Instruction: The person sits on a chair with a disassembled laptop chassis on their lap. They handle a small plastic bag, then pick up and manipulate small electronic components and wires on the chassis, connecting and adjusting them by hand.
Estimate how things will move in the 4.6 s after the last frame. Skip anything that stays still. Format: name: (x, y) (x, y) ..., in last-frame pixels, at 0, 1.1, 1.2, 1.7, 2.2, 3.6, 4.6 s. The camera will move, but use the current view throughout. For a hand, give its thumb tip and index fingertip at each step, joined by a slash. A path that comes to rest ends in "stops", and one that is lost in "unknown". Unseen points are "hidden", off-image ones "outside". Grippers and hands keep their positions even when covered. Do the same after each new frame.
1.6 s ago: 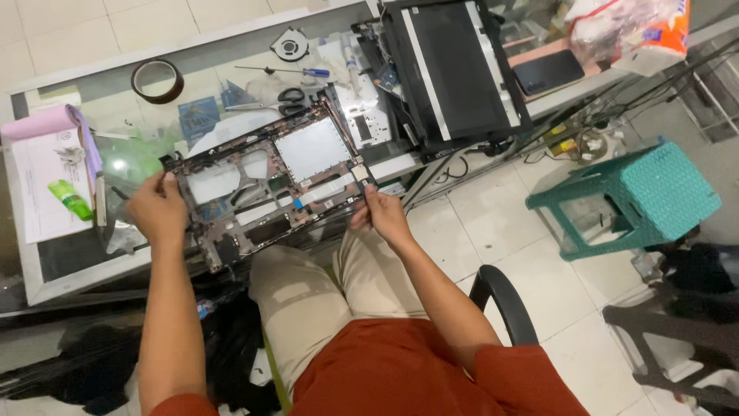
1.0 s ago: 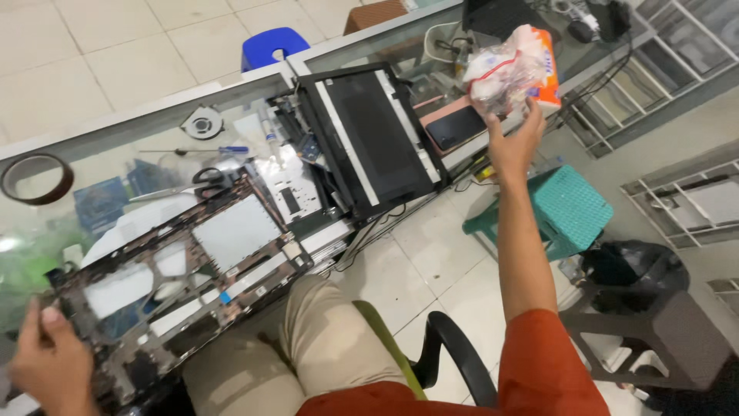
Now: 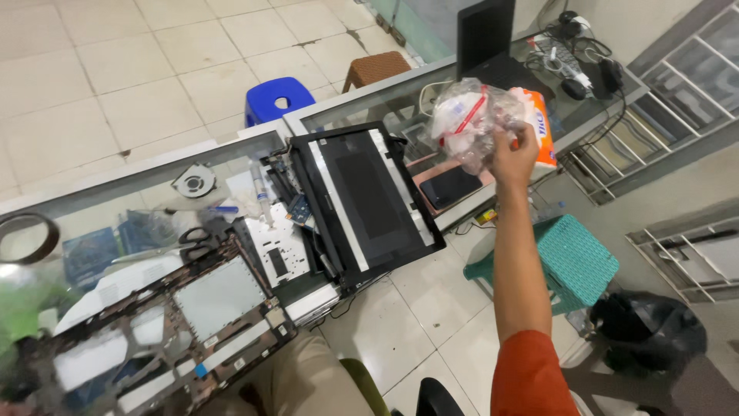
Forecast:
laptop bottom chassis: (156, 337) (162, 353) stops
clear plastic bag with red stripe: (473, 121) outside outside outside outside outside outside
left hand: outside/(8, 362) outside outside outside outside outside outside
right hand: (501, 131)/(507, 129) outside outside outside outside outside outside

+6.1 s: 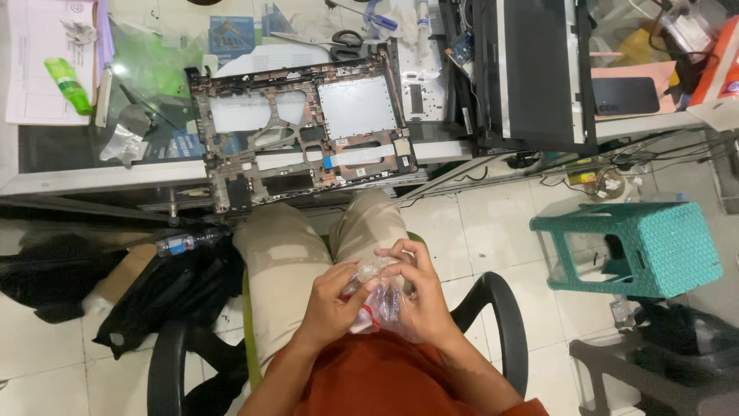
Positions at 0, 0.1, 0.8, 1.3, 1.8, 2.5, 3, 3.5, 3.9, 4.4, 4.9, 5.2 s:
clear plastic bag with red stripe: (374, 300) (376, 302) (358, 267) (508, 128) (325, 94) (665, 36) (651, 48) (647, 55) stops
left hand: (375, 282)/(367, 285) (376, 285)/(367, 287) (337, 248)/(338, 247) (233, 235)/(225, 206) (263, 181)/(216, 140) (158, 143)/(178, 150) unknown
right hand: (382, 278)/(379, 282) (384, 281)/(381, 284) (421, 309)/(414, 309) (581, 184)/(572, 185) (388, 104)/(383, 110) (703, 61)/(695, 61) (691, 56)/(686, 56) (599, 145)/(593, 146) (568, 134)/(565, 141) (577, 133)/(569, 137) (598, 137)/(597, 139) (486, 138)/(483, 136)

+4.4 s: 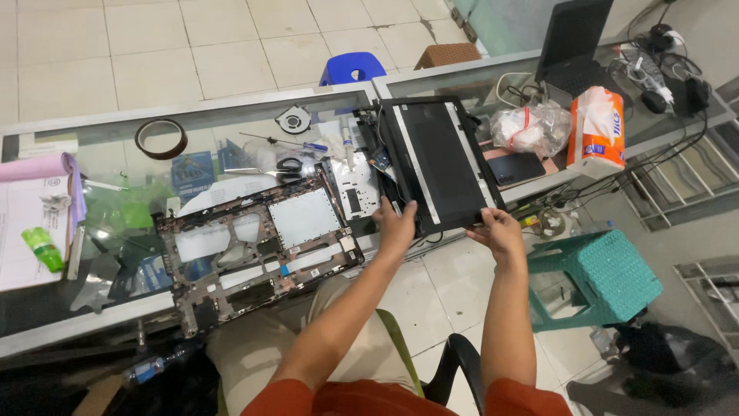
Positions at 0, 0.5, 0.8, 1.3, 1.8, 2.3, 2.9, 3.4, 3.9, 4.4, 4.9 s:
laptop bottom chassis: (259, 250) (259, 250) (259, 250) (266, 250) (293, 260) stops
small white cotton piece: hidden hidden hidden hidden hidden hidden (269, 281) (263, 285) (261, 286) (224, 271) (191, 232)
left hand: (414, 203)/(383, 200) (425, 218)/(400, 206) (311, 275)/(301, 264) (193, 323)/(182, 317) (218, 335)/(212, 323) (209, 321)/(201, 315) (269, 286)/(265, 278) (263, 288)/(261, 290) (261, 288)/(259, 289) (216, 273)/(217, 279) (165, 242)/(162, 248)
right hand: (485, 210)/(482, 212) (500, 212)/(501, 213) (408, 234)/(407, 232) (347, 251)/(349, 253) (368, 264)/(370, 269) (364, 251)/(369, 254) (272, 279)/(269, 273) (265, 286)/(261, 277) (265, 287)/(260, 286) (228, 270)/(224, 268) (194, 229)/(195, 229)

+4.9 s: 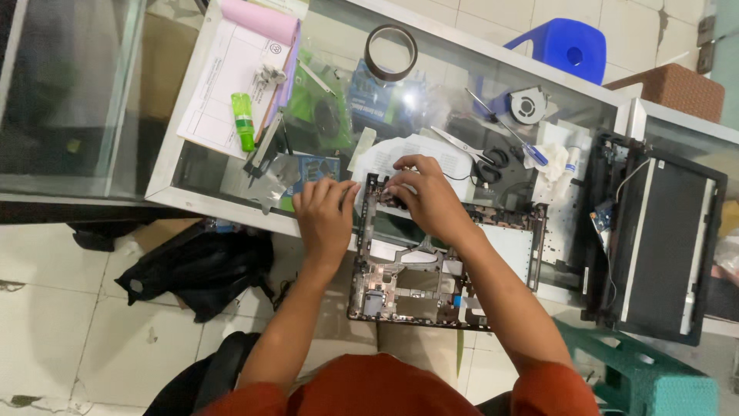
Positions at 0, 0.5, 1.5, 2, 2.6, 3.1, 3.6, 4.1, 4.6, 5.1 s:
small white cotton piece: (387, 188) (410, 190) hidden hidden hidden hidden hidden hidden hidden hidden
left hand: (360, 186)/(352, 188) (350, 179)/(350, 171) (348, 186)/(351, 172) (367, 200)/(361, 182) (371, 197)/(360, 188) (375, 196)/(362, 187) (370, 191)/(365, 178) (354, 181)/(358, 170) (342, 182)/(347, 174) (364, 205)/(366, 205)
right hand: (392, 188)/(392, 187) (413, 187)/(409, 185) (380, 193)/(384, 193) (386, 196)/(386, 188) (383, 195)/(387, 187) (500, 180)/(504, 168) (566, 212)/(574, 206) (521, 156)/(520, 148) (501, 141)/(499, 137) (494, 149)/(490, 146)

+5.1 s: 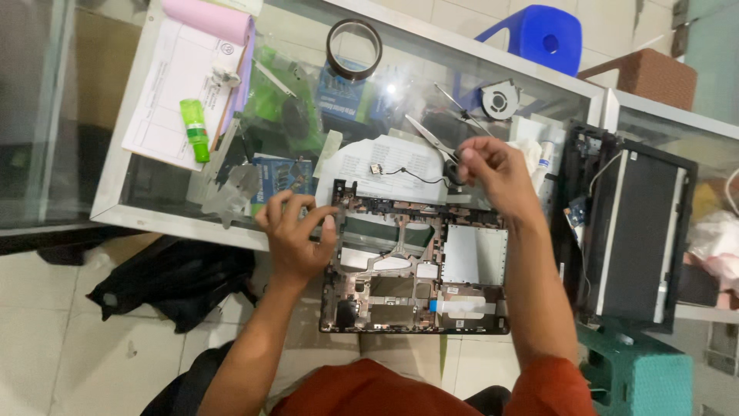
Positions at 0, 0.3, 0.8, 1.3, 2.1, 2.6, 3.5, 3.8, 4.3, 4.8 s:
right hand: (464, 152)/(461, 148) (479, 209)/(475, 204) (375, 203)/(375, 196) (346, 203)/(346, 198) (346, 206)/(345, 203) (345, 204)/(341, 203) (349, 204)/(344, 201) (350, 203)/(346, 200) (347, 206)/(343, 207) (348, 208)/(344, 209)

